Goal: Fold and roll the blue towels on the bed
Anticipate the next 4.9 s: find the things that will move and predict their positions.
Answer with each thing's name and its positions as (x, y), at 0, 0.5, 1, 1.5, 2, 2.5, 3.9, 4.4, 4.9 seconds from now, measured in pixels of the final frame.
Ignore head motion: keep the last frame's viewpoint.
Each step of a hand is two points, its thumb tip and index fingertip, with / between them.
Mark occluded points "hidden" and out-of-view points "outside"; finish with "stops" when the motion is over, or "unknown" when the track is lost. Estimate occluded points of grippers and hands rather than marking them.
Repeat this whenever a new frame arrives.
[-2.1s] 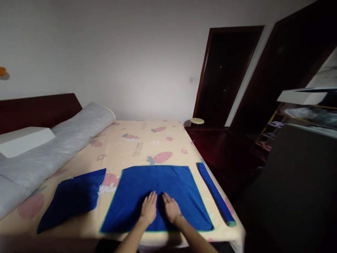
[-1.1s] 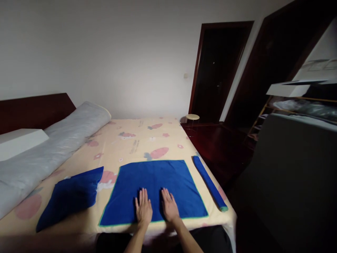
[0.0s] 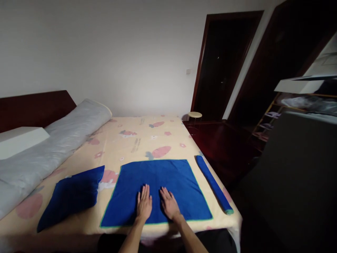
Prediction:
left hand: (148, 198)/(148, 188) (122, 201)/(119, 193) (151, 193)/(153, 184) (130, 190)/(129, 182) (142, 183)/(141, 176) (150, 182)/(152, 174) (124, 166)/(125, 166) stops
right hand: (164, 202)/(161, 191) (189, 192)/(193, 185) (157, 194)/(156, 185) (181, 183)/(184, 177) (172, 179)/(173, 172) (159, 183)/(158, 176) (183, 169)/(185, 163) unknown

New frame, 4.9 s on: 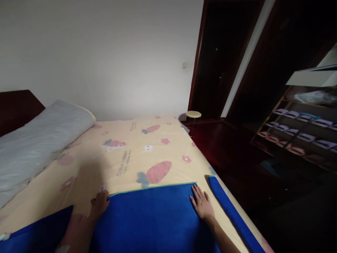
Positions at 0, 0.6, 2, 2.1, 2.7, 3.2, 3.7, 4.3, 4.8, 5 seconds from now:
left hand: (105, 200)/(108, 197) (147, 201)/(149, 189) (109, 244)/(110, 226) (128, 247)/(129, 227) outside outside outside outside outside outside/(150, 243)
right hand: (190, 197)/(191, 186) (156, 203)/(153, 191) (186, 221)/(190, 206) (173, 231)/(174, 214) outside/(211, 246) outside/(177, 249) outside outside outside/(190, 238) outside/(154, 248)

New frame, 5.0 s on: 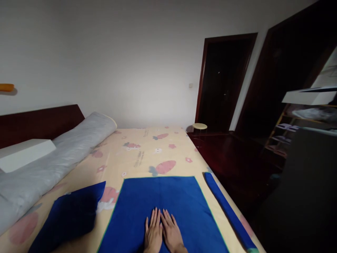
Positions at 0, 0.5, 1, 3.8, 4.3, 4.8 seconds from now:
blue towel with green trim: (161, 214) (161, 214) (161, 214) (162, 204) (165, 189) (154, 181)
left hand: (158, 222)/(158, 210) (127, 218)/(126, 207) (145, 208)/(144, 198) (158, 174)/(160, 174) (132, 152)/(131, 154) (101, 162)/(99, 163)
right hand: (162, 224)/(161, 212) (192, 216)/(196, 206) (171, 205)/(171, 197) (153, 194)/(149, 194) (195, 192)/(194, 187) (193, 156)/(193, 150)

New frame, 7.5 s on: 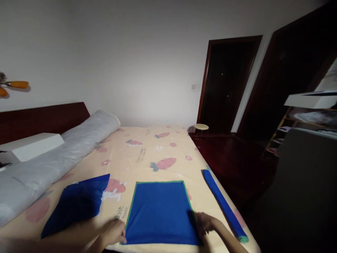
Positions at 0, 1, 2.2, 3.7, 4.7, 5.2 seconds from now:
left hand: (128, 241)/(125, 240) (143, 219)/(140, 206) (154, 225)/(155, 210) (148, 210)/(149, 198) (154, 194)/(155, 187) (145, 191)/(142, 184)
right hand: (197, 234)/(201, 232) (180, 225)/(185, 213) (172, 226)/(167, 213) (171, 207)/(171, 196) (162, 197)/(162, 188) (177, 191)/(180, 184)

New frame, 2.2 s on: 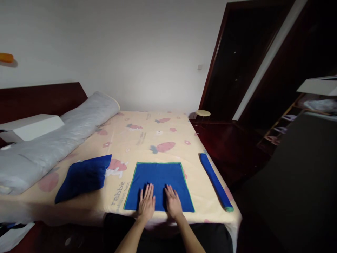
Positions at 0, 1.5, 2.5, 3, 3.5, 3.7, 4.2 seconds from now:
left hand: (153, 197)/(154, 186) (147, 186)/(148, 177) (153, 174)/(154, 167) (145, 171)/(142, 164) (145, 171)/(142, 164) unknown
right hand: (168, 198)/(164, 189) (168, 184)/(169, 175) (160, 176)/(160, 169) (174, 171)/(178, 165) stops

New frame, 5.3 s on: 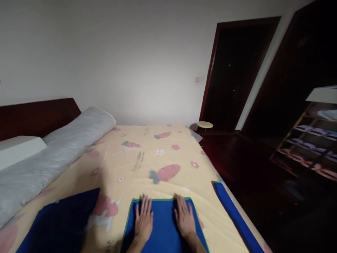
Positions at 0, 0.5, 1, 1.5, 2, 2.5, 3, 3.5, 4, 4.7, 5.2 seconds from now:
left hand: (151, 211)/(151, 198) (141, 213)/(139, 201) outside/(145, 238) outside/(150, 243) outside outside outside outside outside outside outside
right hand: (173, 210)/(175, 198) (186, 213)/(190, 202) (178, 252)/(178, 232) outside/(177, 243) outside outside outside outside outside outside outside

